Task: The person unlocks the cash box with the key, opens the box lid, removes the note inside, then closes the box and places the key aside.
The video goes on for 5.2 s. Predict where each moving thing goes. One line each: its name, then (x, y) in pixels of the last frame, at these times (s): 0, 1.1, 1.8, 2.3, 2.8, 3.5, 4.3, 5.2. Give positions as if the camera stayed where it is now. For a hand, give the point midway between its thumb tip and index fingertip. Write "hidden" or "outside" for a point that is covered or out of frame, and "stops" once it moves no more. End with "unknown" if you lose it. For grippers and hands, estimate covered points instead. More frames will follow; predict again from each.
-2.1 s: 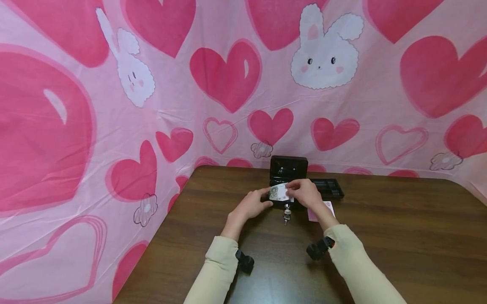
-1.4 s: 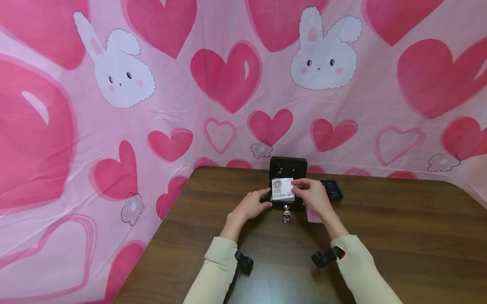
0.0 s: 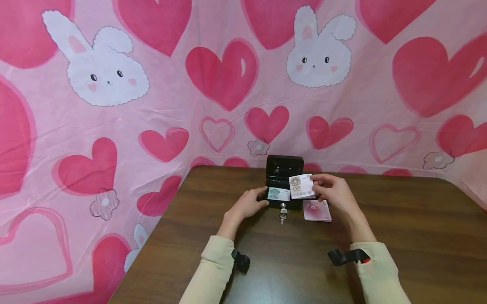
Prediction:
brown and white folded banknote: (301, 187) (319, 198) (330, 208) (336, 212) stops
right hand: (313, 183) (331, 189) (341, 200) (351, 208) (346, 198) (329, 192) (309, 189) (292, 192)

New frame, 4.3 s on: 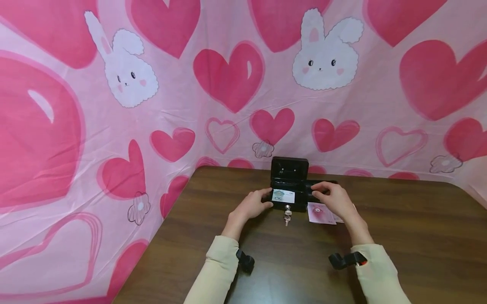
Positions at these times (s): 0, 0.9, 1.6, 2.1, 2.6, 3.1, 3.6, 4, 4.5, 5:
green folded 50 banknote: (283, 196) (283, 196) (281, 194) (281, 193) (283, 191) (288, 188) (294, 188) (299, 191) (306, 194) (314, 209)
right hand: (315, 191) (297, 195) (289, 194) (287, 190) (290, 188) (298, 185) (305, 184) (309, 187) (316, 189) (325, 201)

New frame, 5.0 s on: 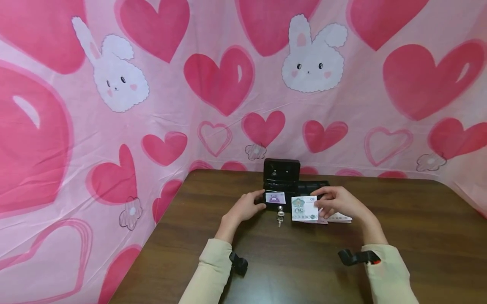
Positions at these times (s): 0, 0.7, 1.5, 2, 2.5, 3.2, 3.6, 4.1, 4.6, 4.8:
green folded 50 banknote: (304, 209) (314, 222) (318, 230) (303, 232) stops
right hand: (315, 201) (324, 213) (328, 222) (319, 204) (306, 194) (293, 193) (288, 193) (284, 194) (282, 198) (281, 199)

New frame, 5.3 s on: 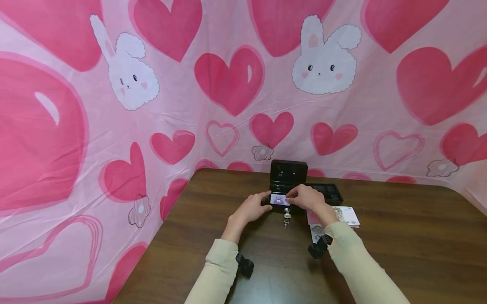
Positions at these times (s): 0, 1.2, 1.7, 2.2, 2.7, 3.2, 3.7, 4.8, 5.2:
purple folded banknote: (280, 200) (278, 200) (280, 197) (285, 193) (291, 195) (295, 198) (301, 199) (336, 209) (352, 223)
right hand: (287, 200) (284, 199) (283, 195) (291, 190) (298, 191) (304, 192) (310, 194) (347, 203) (362, 218)

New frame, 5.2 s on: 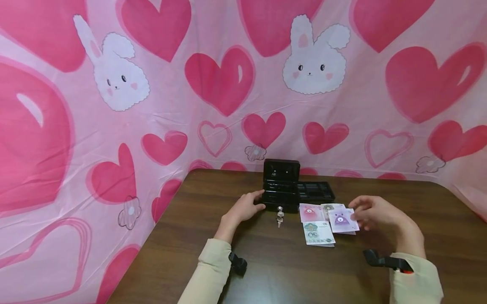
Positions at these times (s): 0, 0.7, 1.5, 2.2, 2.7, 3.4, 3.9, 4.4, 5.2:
purple folded banknote: (343, 220) (345, 236) stops
black coin tray: (316, 192) (316, 192) (315, 192) (315, 190) (317, 191) (318, 187) (304, 188) (290, 188) (281, 194)
right hand: (353, 215) (352, 221) (331, 198) (333, 196) (332, 196) (335, 193) (321, 193) (306, 194) (295, 201)

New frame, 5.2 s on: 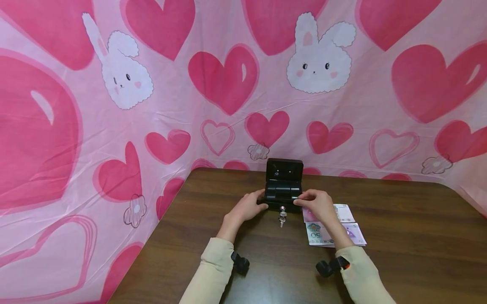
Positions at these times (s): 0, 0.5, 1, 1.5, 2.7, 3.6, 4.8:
black cash box with hinged lid: (284, 183) (284, 183) (284, 183) (284, 183) (283, 182) (283, 192) (284, 193)
left hand: (267, 199) (268, 199) (265, 198) (264, 182) (271, 169) (268, 188) (271, 199)
right hand: (298, 201) (298, 204) (303, 198) (305, 180) (301, 172) (302, 191) (302, 197)

